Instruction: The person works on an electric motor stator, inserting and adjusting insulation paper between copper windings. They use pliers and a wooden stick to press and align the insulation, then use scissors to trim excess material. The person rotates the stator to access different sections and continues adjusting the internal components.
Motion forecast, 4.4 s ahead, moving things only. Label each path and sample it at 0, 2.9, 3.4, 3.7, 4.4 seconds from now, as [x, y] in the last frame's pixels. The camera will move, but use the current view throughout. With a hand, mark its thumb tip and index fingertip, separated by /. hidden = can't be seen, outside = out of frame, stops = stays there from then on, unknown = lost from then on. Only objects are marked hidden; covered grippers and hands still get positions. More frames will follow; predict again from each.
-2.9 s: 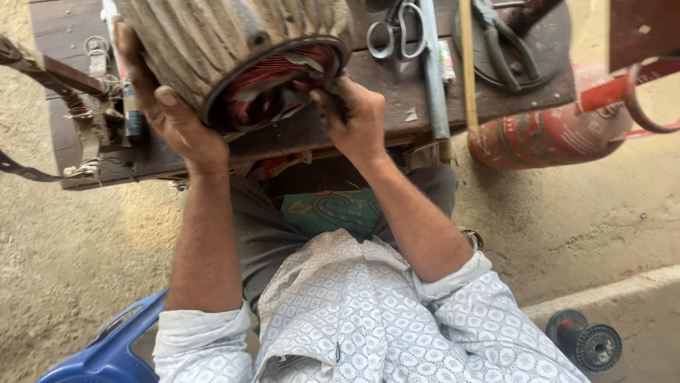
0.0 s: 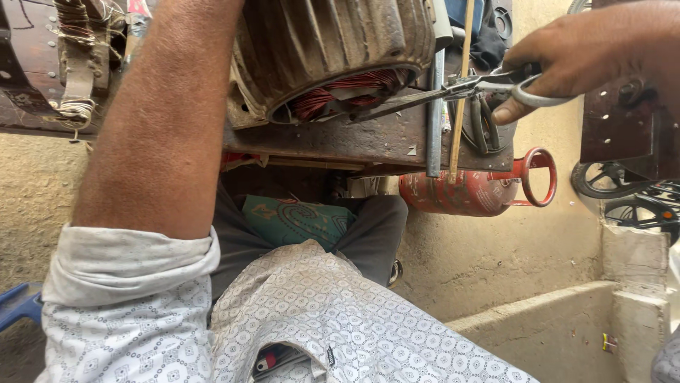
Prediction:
large steel scissors: [459, 89] [436, 141] [398, 207] [346, 185] [331, 161]
right hand: [504, 120]/[527, 83] [503, 150]/[486, 129] [382, 237]/[365, 227] [316, 212]/[313, 208] [293, 184]/[298, 186]

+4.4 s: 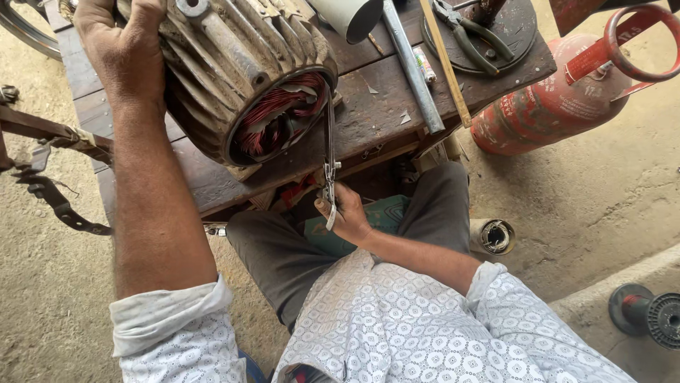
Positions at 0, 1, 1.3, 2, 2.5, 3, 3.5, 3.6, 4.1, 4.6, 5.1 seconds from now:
ribbed motor stator with copper windings: [239, 74] hidden hidden [251, 66] [242, 66] [248, 62] [249, 63] [250, 65] [247, 62] [237, 58] [225, 53]
large steel scissors: [330, 168] [375, 205] [370, 207] [366, 208] [394, 126] [381, 107] [388, 76] [392, 78] [413, 136] [410, 105] [351, 69]
right hand: [314, 202]/[326, 200] [378, 242]/[387, 231] [384, 249]/[392, 232] [387, 249]/[399, 225] [385, 158]/[418, 143] [374, 140]/[405, 123] [388, 105]/[422, 89] [403, 101]/[422, 84] [415, 118]/[442, 112] [404, 149]/[430, 144] [362, 105]/[378, 90]

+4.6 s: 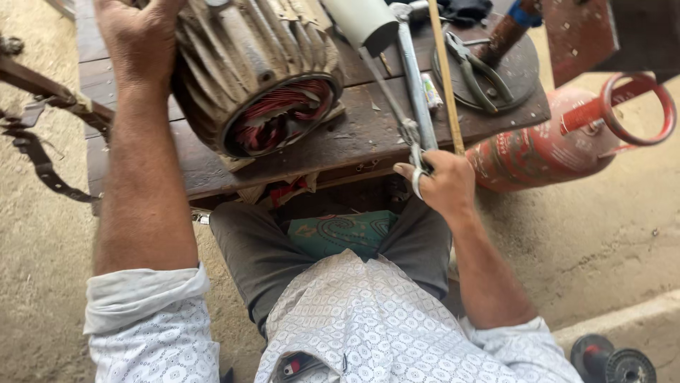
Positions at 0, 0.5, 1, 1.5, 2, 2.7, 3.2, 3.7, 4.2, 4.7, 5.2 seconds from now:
ribbed motor stator with copper windings: [248, 55] [240, 49] [237, 49] [230, 80] [232, 57] hidden hidden [228, 50] [248, 78] [248, 78] [248, 84]
large steel scissors: [407, 128] [361, 85] [361, 67] stops
pale grey roll of insulation paper: [359, 19] [359, 19] outside [430, 114] [369, 196] hidden hidden hidden hidden hidden hidden
right hand: [395, 169]/[421, 169] [363, 120]/[379, 108] [390, 51]/[408, 5] [484, 147]/[490, 130] [426, 193]/[419, 174] [365, 236]/[368, 220] [362, 260]/[364, 245] [405, 208]/[412, 195] [362, 135]/[366, 112] [381, 90]/[390, 78] [379, 101]/[385, 95]

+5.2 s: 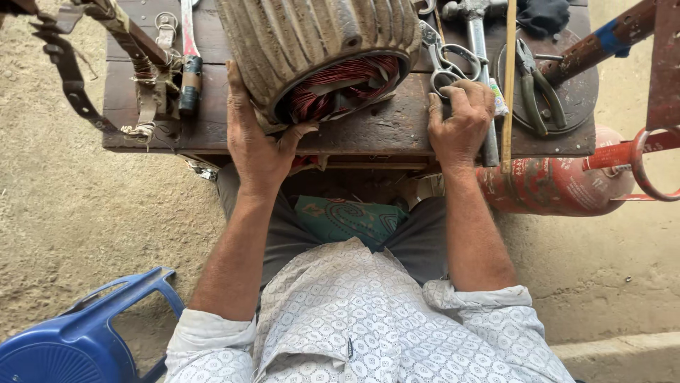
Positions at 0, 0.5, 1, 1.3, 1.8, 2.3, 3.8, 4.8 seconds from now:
ribbed motor stator with copper windings: [319, 48] [316, 34] [317, 48] [313, 50] [315, 51] [318, 43] [329, 61] [329, 75]
left hand: [319, 128]/[231, 74] [311, 123]/[234, 68] [329, 137]/[234, 83] [329, 126]/[230, 88] [326, 120]/[236, 94] [306, 102]/[221, 29] [261, 45]/outside [245, 74]/[223, 34]
right hand: [434, 97]/[442, 92] [432, 95]/[440, 90] [436, 96]/[444, 93] [385, 125]/[389, 121] [355, 128]/[362, 123] [467, 66]/[447, 45] unknown

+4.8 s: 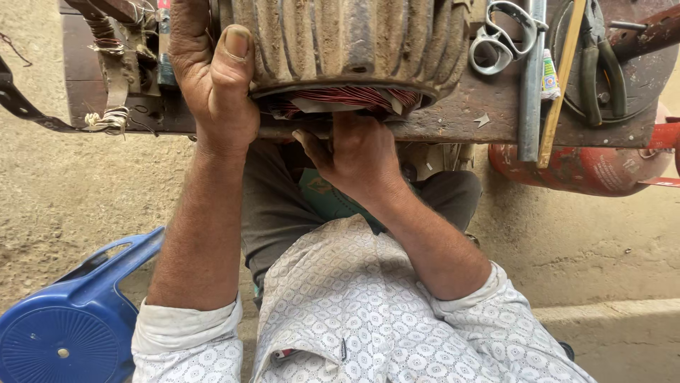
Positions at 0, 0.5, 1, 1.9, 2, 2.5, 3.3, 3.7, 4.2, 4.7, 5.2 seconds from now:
left hand: [234, 42]/outside [239, 44]/outside [267, 125]/[252, 115] [263, 121]/[262, 110] [263, 116]/[261, 115] [264, 104]/[241, 105] [270, 114]/[267, 118] [280, 112]/[254, 117] [277, 121]/[253, 118] [276, 116]/[267, 103] [258, 116]/[280, 120]
right hand: [301, 133]/[324, 112] [300, 124]/[318, 98] [305, 116]/[325, 85] [307, 127]/[326, 84] [306, 128]/[323, 87] [306, 127]/[324, 88] [311, 131]/[324, 89] [313, 132]/[326, 92] [308, 127]/[324, 88] [313, 125]/[324, 84] [315, 124]/[323, 87]

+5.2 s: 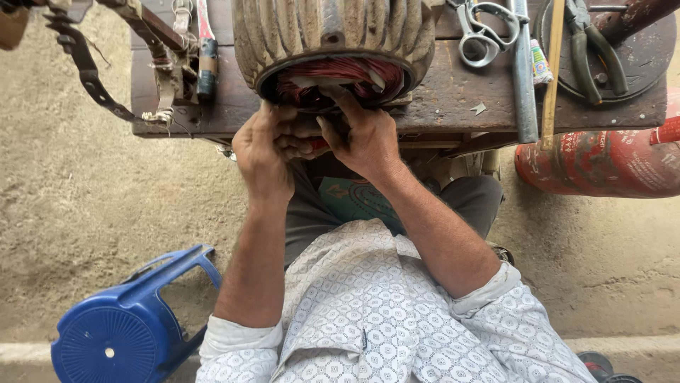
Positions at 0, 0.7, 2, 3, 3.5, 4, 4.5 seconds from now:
large steel scissors: [473, 15] [473, 15] [473, 15] [473, 15] [473, 15] [464, 20] [502, 137]
left hand: [271, 108]/[290, 113] [281, 109]/[293, 117] [287, 105]/[261, 102] [294, 108]/[292, 112] [326, 146]/[326, 142] [334, 111]/[335, 107] [324, 129]/[326, 134]
right hand: [322, 120]/[327, 85] [317, 121]/[326, 89] [316, 116]/[322, 87] [398, 188]/[402, 177] [504, 52]/[511, 34] [494, 32]/[500, 31] [526, 154]/[523, 143]

